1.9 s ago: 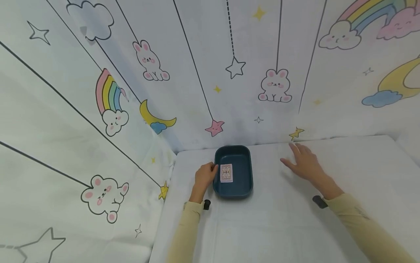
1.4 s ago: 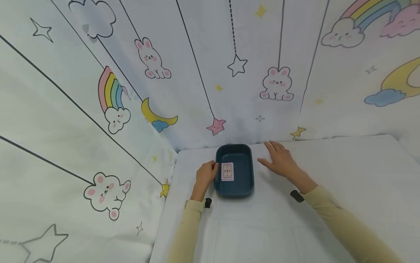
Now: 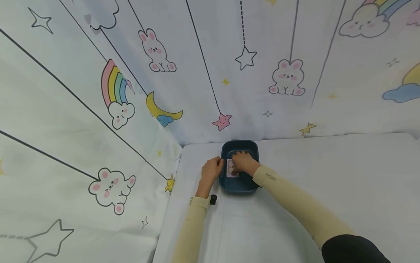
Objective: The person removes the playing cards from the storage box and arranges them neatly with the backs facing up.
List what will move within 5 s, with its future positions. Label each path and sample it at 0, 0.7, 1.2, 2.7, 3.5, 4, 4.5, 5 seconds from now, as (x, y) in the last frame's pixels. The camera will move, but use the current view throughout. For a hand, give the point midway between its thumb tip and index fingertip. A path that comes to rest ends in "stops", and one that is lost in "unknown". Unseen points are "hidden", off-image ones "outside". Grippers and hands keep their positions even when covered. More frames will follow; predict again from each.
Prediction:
pink-backed playing card: (232, 168) (231, 166) (234, 160) (276, 162) (278, 168) stops
right hand: (234, 166) (235, 159) (238, 154) (279, 155) (281, 163) (281, 163) (280, 159) (270, 152)

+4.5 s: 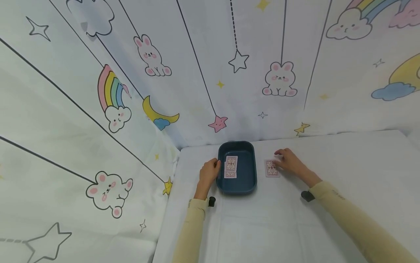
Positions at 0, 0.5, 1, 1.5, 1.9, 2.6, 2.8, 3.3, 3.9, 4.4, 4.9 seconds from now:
right hand: (276, 158) (265, 152) (249, 151) (233, 155) (228, 158) (232, 163) (232, 164) (233, 164) (233, 156) stops

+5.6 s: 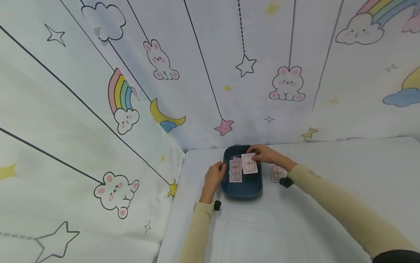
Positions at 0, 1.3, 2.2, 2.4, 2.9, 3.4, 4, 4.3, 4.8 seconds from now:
pink-backed playing card: (249, 164) (292, 173) stops
right hand: (251, 157) (293, 165) (297, 167) (297, 167) (297, 168) (298, 160) (276, 156) (262, 155) (242, 156)

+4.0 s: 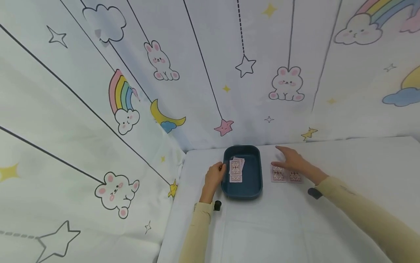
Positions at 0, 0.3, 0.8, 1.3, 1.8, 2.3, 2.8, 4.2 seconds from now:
pink-backed playing card: (235, 168) (235, 168) (235, 168) (235, 168) (233, 168) (233, 166) (235, 165) (250, 164)
right hand: (276, 156) (262, 155) (242, 156) (234, 161) (234, 167) (236, 161) (238, 159) (250, 158)

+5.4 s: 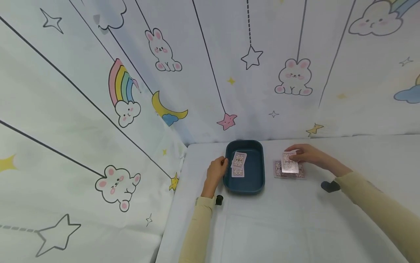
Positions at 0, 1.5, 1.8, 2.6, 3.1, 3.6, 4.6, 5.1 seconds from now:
pink-backed playing card: (290, 162) (318, 168) (317, 168) (317, 169) stops
right hand: (290, 155) (316, 163) (316, 164) (318, 162) (309, 158) (296, 155) (258, 152) (240, 156)

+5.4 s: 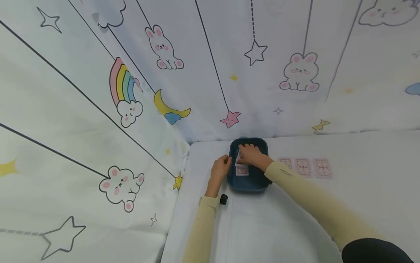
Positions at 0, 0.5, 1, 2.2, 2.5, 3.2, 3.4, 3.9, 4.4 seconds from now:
pink-backed playing card: (241, 158) (240, 159) (241, 158) (252, 158) (260, 157) (276, 159) (280, 160) (293, 161) (304, 163)
right hand: (240, 155) (242, 159) (243, 158) (254, 151) (262, 150) (278, 152) (282, 152) (295, 153) (306, 156)

